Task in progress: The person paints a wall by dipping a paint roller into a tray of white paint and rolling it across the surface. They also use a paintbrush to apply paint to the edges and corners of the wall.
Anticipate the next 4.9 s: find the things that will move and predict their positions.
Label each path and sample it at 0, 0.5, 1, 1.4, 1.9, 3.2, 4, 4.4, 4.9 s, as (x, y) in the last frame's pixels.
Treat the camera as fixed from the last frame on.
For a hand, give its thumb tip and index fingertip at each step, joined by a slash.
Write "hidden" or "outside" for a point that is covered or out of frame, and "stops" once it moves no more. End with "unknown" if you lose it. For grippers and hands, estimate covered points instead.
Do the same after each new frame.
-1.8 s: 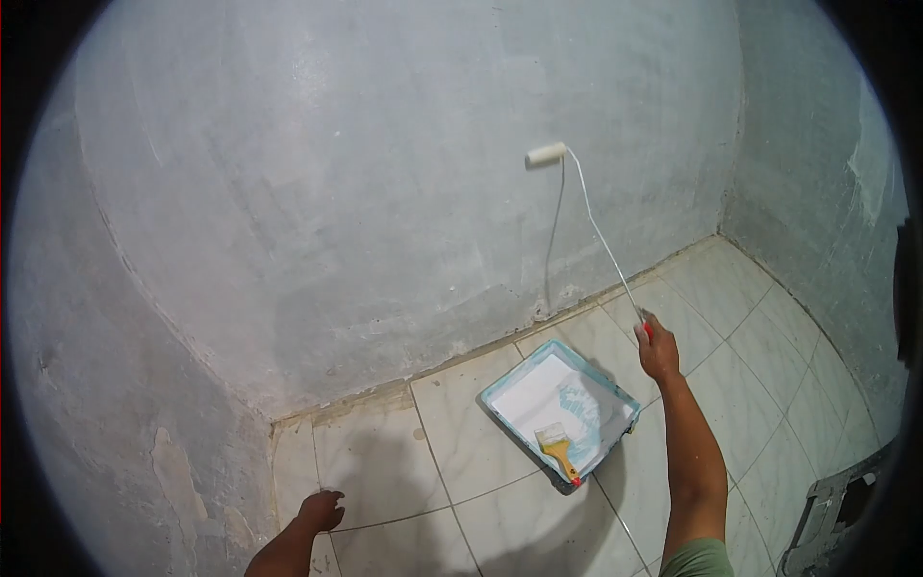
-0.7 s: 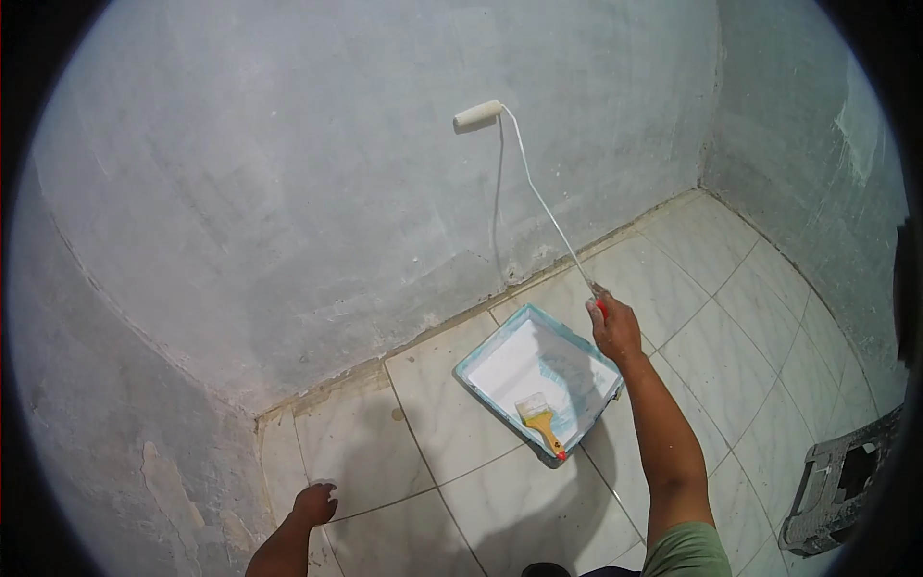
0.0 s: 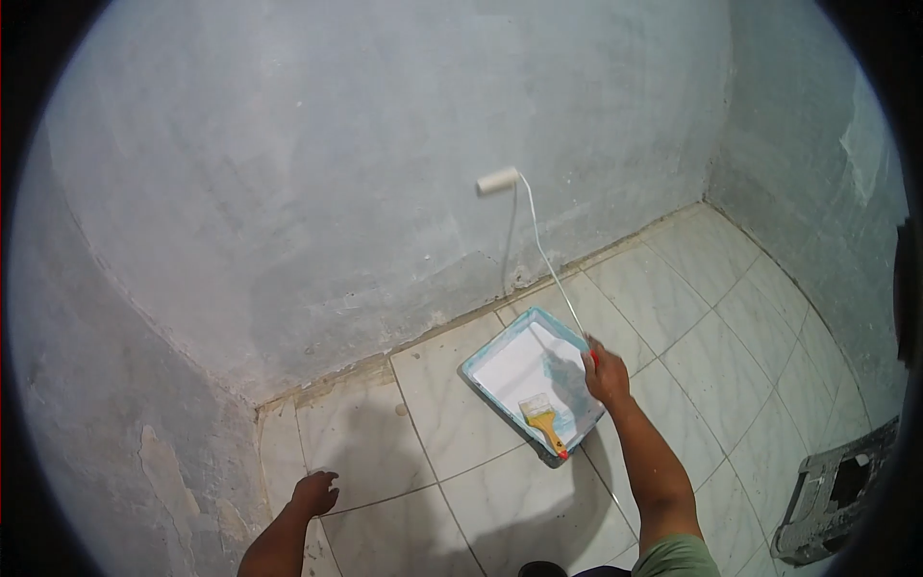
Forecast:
long-handled paint roller: (541, 247) (535, 239) (527, 127) (539, 155) (551, 68) (585, 208) (570, 266) (568, 255) (566, 163)
left hand: (336, 492)/(333, 477) (338, 490)/(337, 475) (349, 483)/(349, 467) (334, 489)/(333, 474) (329, 489)/(327, 474) (333, 492)/(330, 478) (333, 494)/(330, 479) (335, 489)/(332, 475) (360, 430)/(361, 412)
right hand: (586, 355)/(589, 336) (582, 347)/(585, 329) (568, 252)/(573, 229) (583, 277)/(588, 256) (594, 171)/(598, 148) (631, 312)/(634, 297) (615, 349)/(617, 333) (617, 348)/(618, 331) (602, 274)/(607, 262)

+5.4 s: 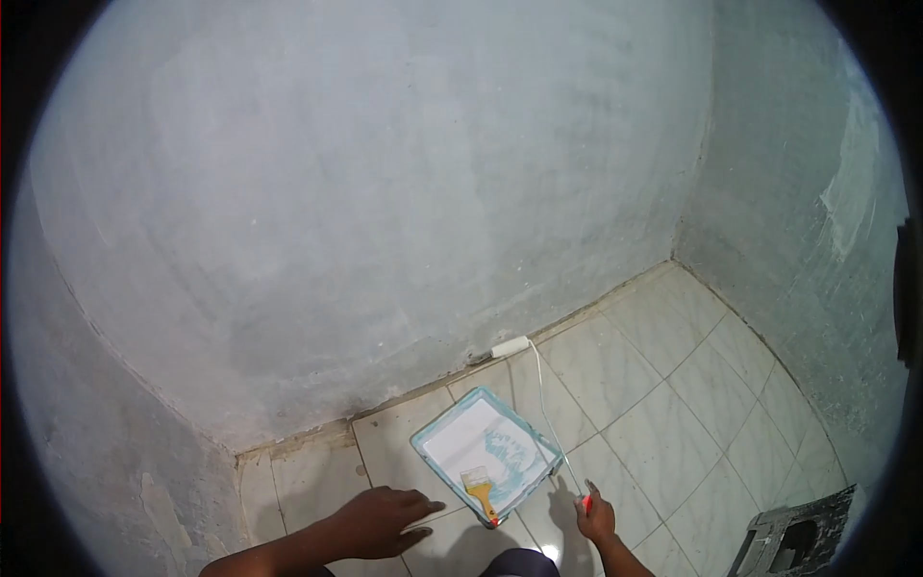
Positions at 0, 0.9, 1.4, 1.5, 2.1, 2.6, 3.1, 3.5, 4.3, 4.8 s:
long-handled paint roller: (545, 415) (590, 344) (582, 328) (579, 326) (580, 242) (586, 280) (579, 295) (575, 221) (562, 306) (551, 291)
left hand: (429, 532)/(441, 507) (603, 474)/(609, 461) (581, 461)/(581, 450) (573, 456)/(569, 446) (596, 495)/(582, 477) (614, 498)/(608, 482) (603, 495)/(601, 478) (608, 497)/(607, 482) (592, 498)/(590, 485) (596, 497)/(595, 483)
right hand: (577, 501)/(588, 484) (628, 405)/(639, 408) (615, 395)/(616, 383) (615, 397)/(615, 385) (602, 325)/(605, 309) (620, 357)/(620, 340) (610, 371)/(610, 355) (604, 319)/(606, 296) (591, 386)/(592, 367) (582, 377)/(583, 356)

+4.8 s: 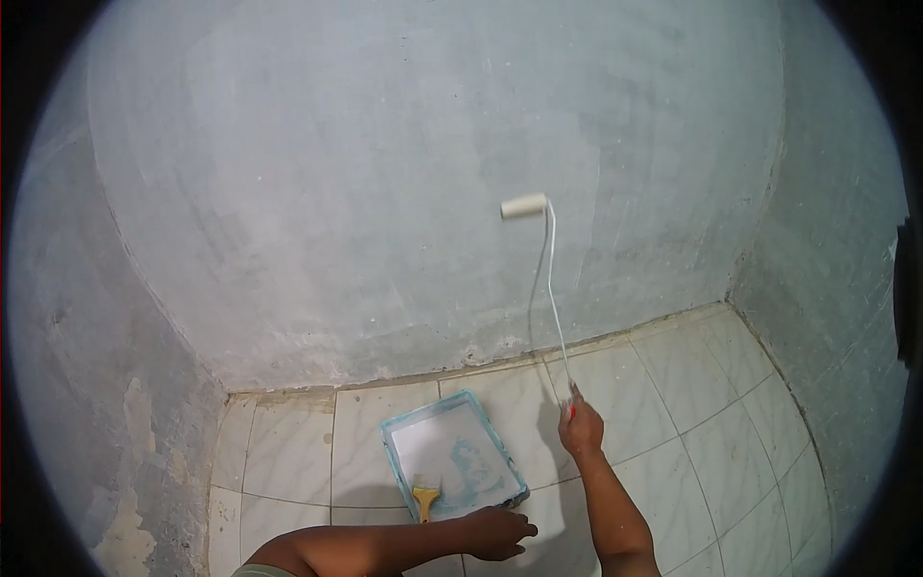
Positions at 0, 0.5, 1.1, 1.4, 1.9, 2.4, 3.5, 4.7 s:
long-handled paint roller: (552, 299) (545, 328) (525, 295) (504, 189) (530, 352) (528, 359) (545, 183) (564, 359)
left hand: (520, 550)/(530, 533) (512, 552)/(523, 536) (502, 550)/(510, 534) (505, 549)/(514, 534) (503, 555)/(507, 540) (505, 552)/(511, 535) (490, 546)/(495, 522) (490, 547)/(494, 529)
right hand: (566, 407)/(574, 383) (560, 431)/(569, 409) (536, 405)/(544, 382) (517, 328)/(529, 297) (547, 447)/(553, 426) (543, 454)/(549, 432) (549, 304)/(566, 274) (577, 448)/(585, 429)

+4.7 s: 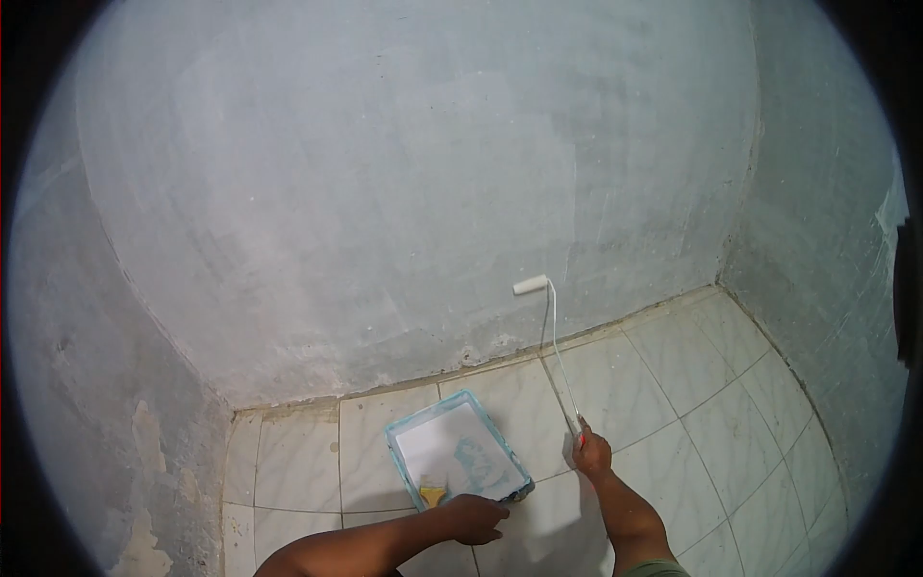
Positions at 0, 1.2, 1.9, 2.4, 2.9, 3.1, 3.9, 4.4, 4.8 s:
long-handled paint roller: (557, 352) (543, 326) (535, 200) (581, 315) (583, 261) (593, 194) (599, 222) (596, 334) (615, 204)
left hand: (497, 537)/(500, 520) (505, 539)/(509, 522) (500, 533)/(500, 518) (485, 538)/(484, 523) (487, 542)/(484, 524) (486, 536)/(486, 520) (490, 540)/(491, 524) (485, 543)/(484, 528) (484, 540)/(481, 527)
right hand: (577, 437)/(583, 418) (562, 422)/(568, 400) (541, 308)/(555, 279) (606, 405)/(611, 384) (591, 360)/(601, 335) (602, 290)/(612, 261) (623, 322)/(628, 298) (613, 415)/(618, 396) (641, 306)/(648, 280)

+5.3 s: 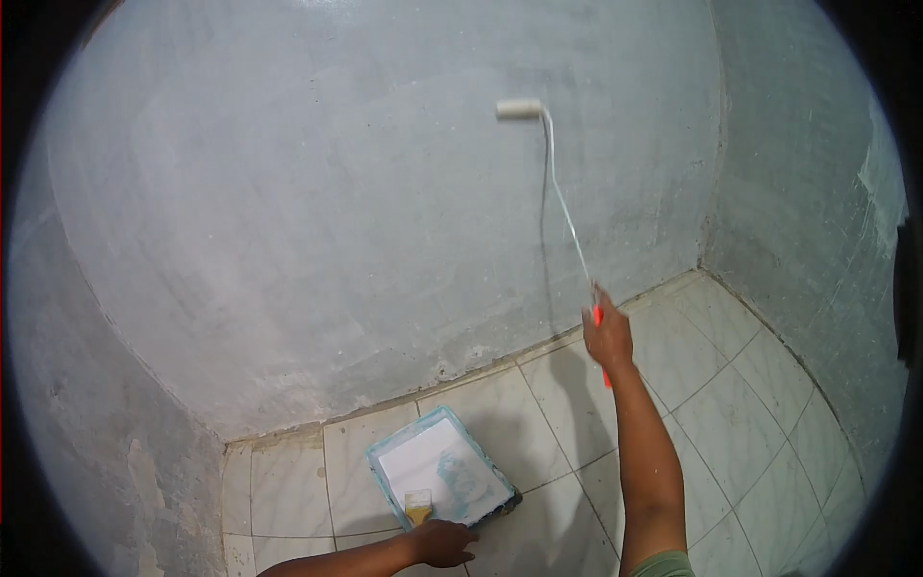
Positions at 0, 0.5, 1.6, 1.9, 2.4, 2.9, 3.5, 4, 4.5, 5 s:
long-handled paint roller: (567, 213) (580, 218) (586, 265) (597, 221) (595, 314) (609, 168) (606, 179) (581, 291) (575, 279) (546, 216)
left hand: (472, 558)/(473, 542) (469, 563)/(471, 545) (460, 569)/(461, 553) (464, 567)/(462, 551) (460, 574)/(462, 554) (467, 559)/(463, 542) (479, 552)/(477, 533) (474, 562)/(476, 543) (467, 564)/(468, 545) (466, 561)/(467, 543)
right hand: (587, 310)/(595, 281) (616, 324)/(621, 297) (606, 357)/(614, 336) (618, 308)/(625, 283) (622, 397)/(626, 378) (643, 258)/(647, 231) (649, 282)/(651, 257) (603, 382)/(609, 358) (607, 379)/(611, 355) (572, 326)/(578, 296)

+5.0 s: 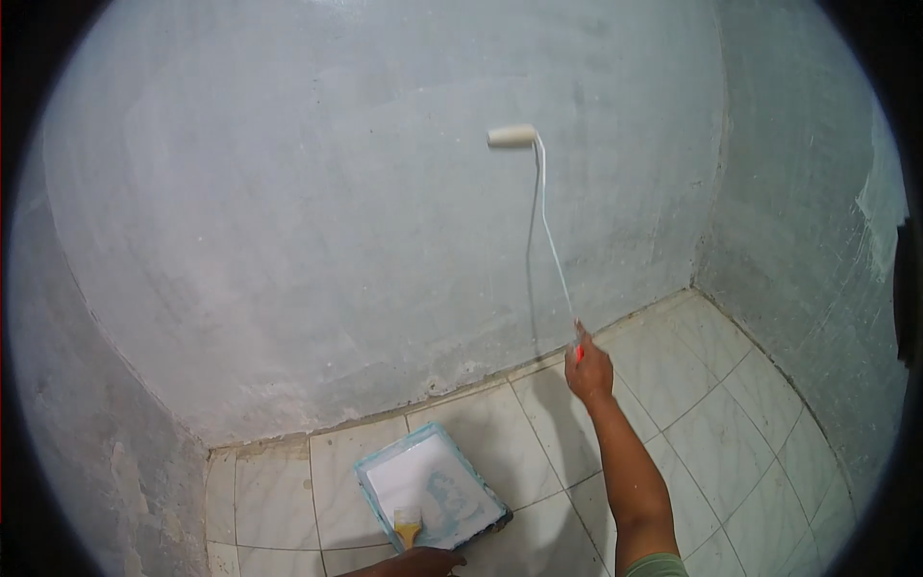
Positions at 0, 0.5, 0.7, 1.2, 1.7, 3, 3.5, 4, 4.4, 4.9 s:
long-handled paint roller: (549, 237) (548, 369) (544, 293) (524, 267) (527, 368) (462, 266) (481, 391) (479, 409) (456, 356) (511, 434)
left hand: outside/(461, 563) outside/(455, 572) outside/(452, 576) outside unknown
right hand: (571, 349)/(579, 319) (577, 453)/(580, 432) (567, 400)/(574, 375) (543, 380)/(552, 352) (550, 457)/(554, 434) (487, 385)/(493, 350) (508, 478)/(512, 451) (509, 490)/(511, 464) (492, 465)/(494, 436) (559, 515)/(560, 492)

